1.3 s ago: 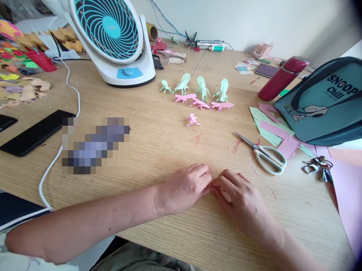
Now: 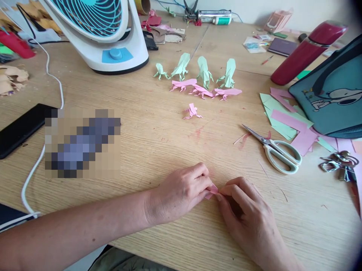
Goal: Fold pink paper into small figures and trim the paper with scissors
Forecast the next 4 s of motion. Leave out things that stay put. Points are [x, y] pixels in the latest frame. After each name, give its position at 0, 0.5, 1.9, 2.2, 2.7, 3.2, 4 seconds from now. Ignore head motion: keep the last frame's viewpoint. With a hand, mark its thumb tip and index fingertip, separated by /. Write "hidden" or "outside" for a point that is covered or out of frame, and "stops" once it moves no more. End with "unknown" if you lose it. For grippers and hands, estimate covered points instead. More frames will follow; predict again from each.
left hand: [213, 191]/[214, 192] [215, 189]/[210, 188] [213, 185]/[206, 189] [212, 184]/[206, 190] [207, 185]/[210, 188] [209, 186]/[210, 189] [214, 185]/[207, 187]
right hand: [221, 196]/[218, 201] [224, 193]/[220, 199] [227, 207]/[216, 195] [228, 207]/[217, 196] [224, 206]/[216, 194] [226, 204]/[216, 193] [226, 204]/[216, 194]

